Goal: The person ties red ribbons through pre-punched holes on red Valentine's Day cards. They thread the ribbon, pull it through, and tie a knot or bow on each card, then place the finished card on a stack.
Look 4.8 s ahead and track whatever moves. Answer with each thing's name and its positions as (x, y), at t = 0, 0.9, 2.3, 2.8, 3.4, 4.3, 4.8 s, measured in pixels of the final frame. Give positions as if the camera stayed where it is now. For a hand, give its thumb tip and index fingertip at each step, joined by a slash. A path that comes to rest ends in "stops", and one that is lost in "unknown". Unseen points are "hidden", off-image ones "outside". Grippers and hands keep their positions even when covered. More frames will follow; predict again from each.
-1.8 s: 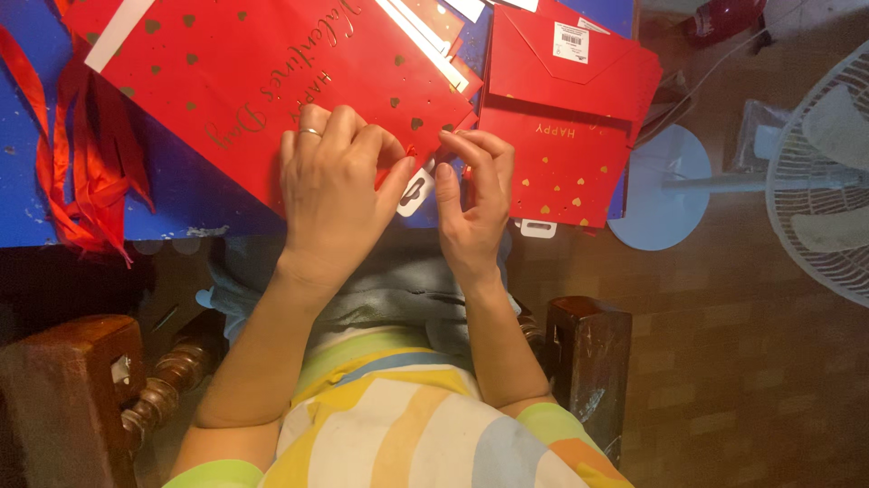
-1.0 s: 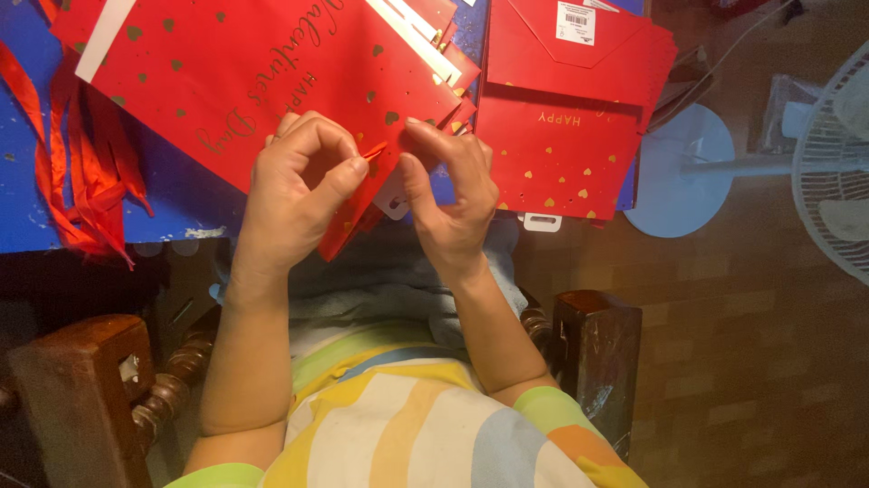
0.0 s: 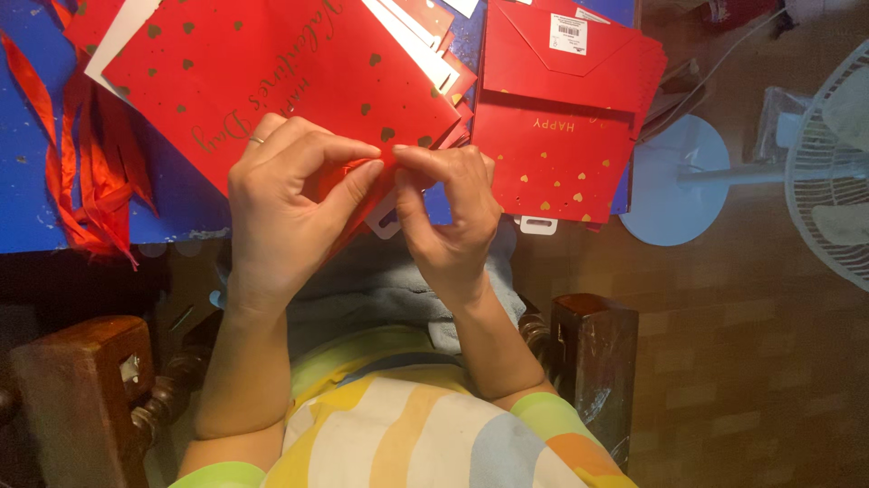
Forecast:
red satin ribbon: (357, 165) (339, 154) (310, 152) (295, 149) (298, 76) (334, 114) (316, 154)
left hand: (379, 165)/(363, 149) (371, 159)/(357, 148) (357, 142)/(346, 140) (339, 136)/(328, 135) (357, 194)/(351, 164) (378, 174)/(364, 165) (356, 167)/(320, 117)
right hand: (401, 174)/(403, 153) (402, 172)/(402, 157) (386, 171)/(392, 157) (401, 152)/(401, 148) (420, 134)/(455, 75) (386, 191)/(396, 139) (388, 189)/(406, 131)

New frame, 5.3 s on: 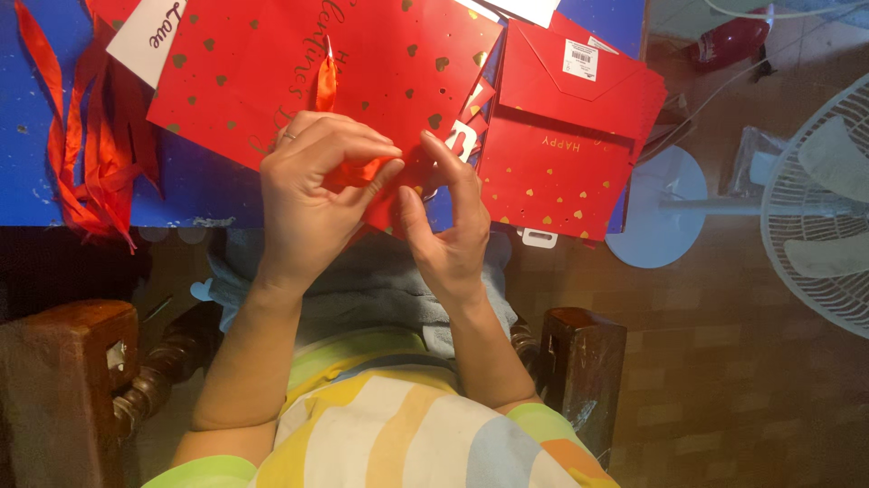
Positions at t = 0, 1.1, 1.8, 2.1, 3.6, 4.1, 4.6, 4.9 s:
red Valentine's Day gift bag: (319, 84) (318, 83) (318, 86) (321, 85) (282, 95) (282, 95) (282, 95) (294, 72)
red satin ribbon: (356, 169) (326, 179) (314, 177) (311, 177) (151, 97) (71, 67) (12, 67) hidden
left hand: (401, 163)/(390, 152) (398, 162)/(387, 157) (387, 158)/(379, 159) (384, 151)/(378, 156) (67, 170)/(53, 162) (45, 173)/(28, 158) (93, 170)/(66, 147) (210, 191)/(213, 183)
right hand: (405, 191)/(429, 139) (406, 193)/(455, 134) (411, 183)/(413, 171) (412, 177)/(412, 170) (252, 22)/outside outside outside (275, 128)/(243, 99)

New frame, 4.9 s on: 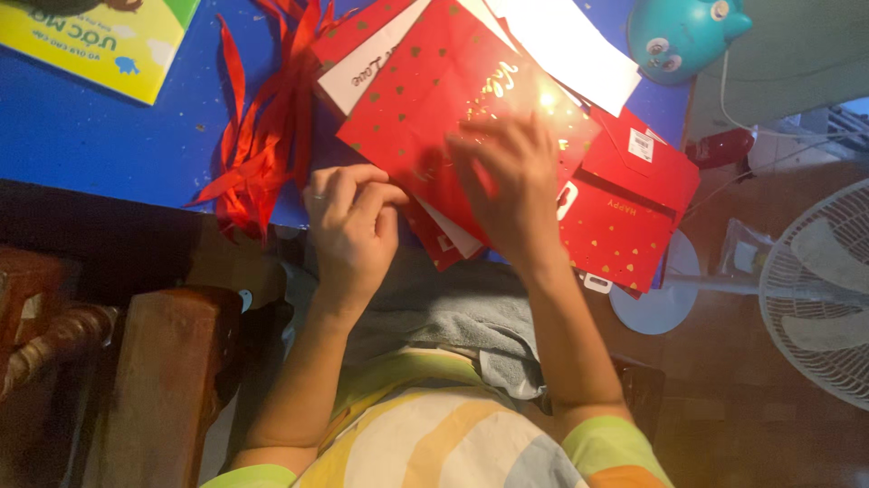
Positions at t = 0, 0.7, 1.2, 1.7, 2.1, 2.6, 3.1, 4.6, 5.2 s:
red Valentine's Day gift bag: (464, 119) (478, 128) (487, 133) (450, 162) stops
red satin ribbon: hidden hidden (599, 257) (599, 257) (592, 233) (609, 232) (604, 242) (613, 243) (578, 206)
left hand: (385, 198)/(397, 192) (485, 246)/(499, 236) (500, 250)/(536, 239) (551, 251)/(523, 223) (541, 236)/(525, 229) (544, 250)/(525, 241) (536, 227)/(548, 208) (537, 198)/(535, 188) (532, 186)/(525, 180)
right hand: (457, 158)/(447, 134) (523, 248)/(530, 223) (683, 212)/(671, 196) (583, 201)/(589, 174) (565, 214)/(567, 192) (541, 222)/(558, 184) (547, 218)/(575, 179) (535, 218)/(568, 176) (561, 217)/(569, 189)

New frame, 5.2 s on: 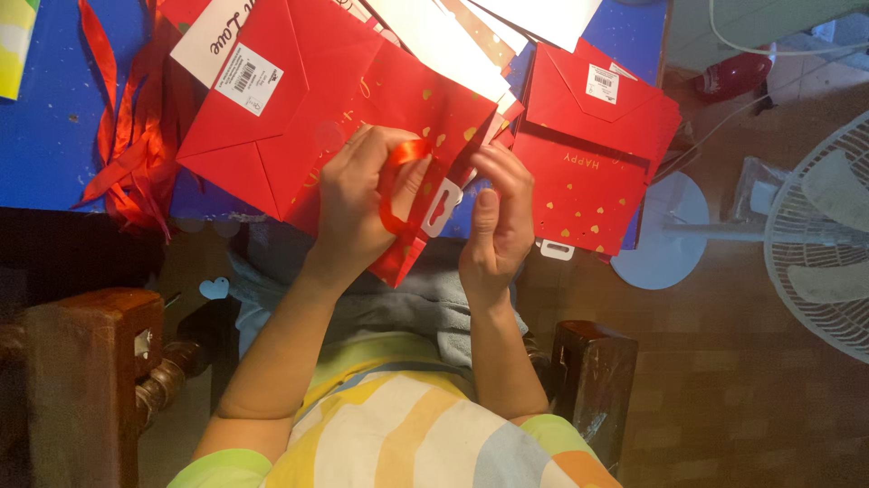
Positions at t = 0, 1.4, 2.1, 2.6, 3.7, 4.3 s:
red satin ribbon: (388, 190) (365, 186) (362, 172) (423, 225) (391, 183) (395, 192)
left hand: (425, 154)/(415, 147) (417, 159)/(415, 153) (399, 232)/(378, 208) (440, 209)/(434, 194) (422, 163)/(406, 159) (429, 182)/(404, 167)
right hand: (477, 186)/(480, 152) (448, 172)/(455, 160) (465, 176)/(464, 172) (474, 172)/(473, 162) (447, 193)/(453, 201) (447, 197)/(452, 206)

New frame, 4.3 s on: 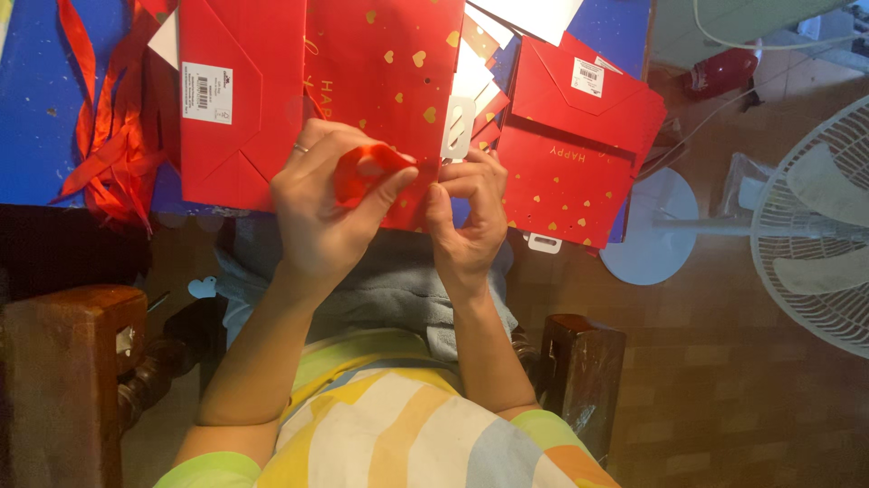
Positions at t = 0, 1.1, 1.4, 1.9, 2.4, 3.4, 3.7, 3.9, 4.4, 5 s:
red Valentine's Day gift bag: (315, 106) (328, 115) (330, 115) (332, 115) (332, 118) (329, 116) (315, 113) (323, 114) stops
red satin ribbon: (361, 169) (314, 146) (319, 148) (325, 151) (324, 154) (304, 156) (285, 174) (250, 149) (205, 147) (81, 119)
left hand: (409, 170)/(384, 155) (398, 162)/(392, 153) (402, 170)/(395, 155) (404, 173)/(399, 161) (404, 171)/(399, 160) (392, 157)/(391, 147) (382, 176)/(383, 161) (313, 158)/(316, 152) (224, 149)/(198, 96) (160, 162)/(148, 150)
right hand: (430, 188)/(435, 196) (412, 184)/(422, 163) (415, 182)/(423, 174) (434, 175)/(442, 173) (431, 177)/(435, 170) (455, 170)/(463, 165) (397, 176)/(403, 157) (375, 160)/(371, 152) (268, 139)/(255, 127) (182, 45)/(180, 36)

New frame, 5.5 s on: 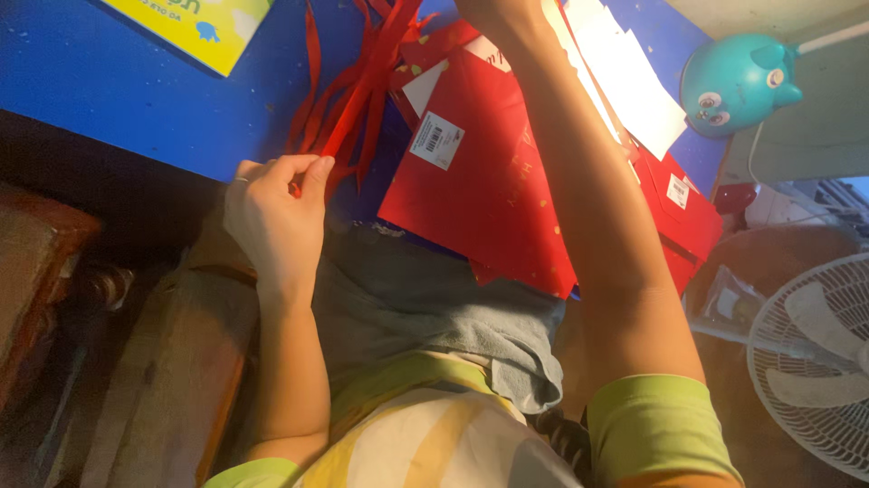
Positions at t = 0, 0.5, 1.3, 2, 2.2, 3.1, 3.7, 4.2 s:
red Valentine's Day gift bag: (489, 176) (489, 176) (505, 171) (514, 173) (510, 184) stops
clear round sticker: hidden hidden (506, 180) (506, 198) (431, 287) hidden hidden hidden
left hand: (327, 159)/(314, 163) (349, 149)/(339, 131) (485, 213)/(475, 154) (474, 210)/(472, 177) (394, 251)/(392, 262) (376, 259)/(385, 256) (559, 252)/(571, 234) (587, 268)/(602, 194)

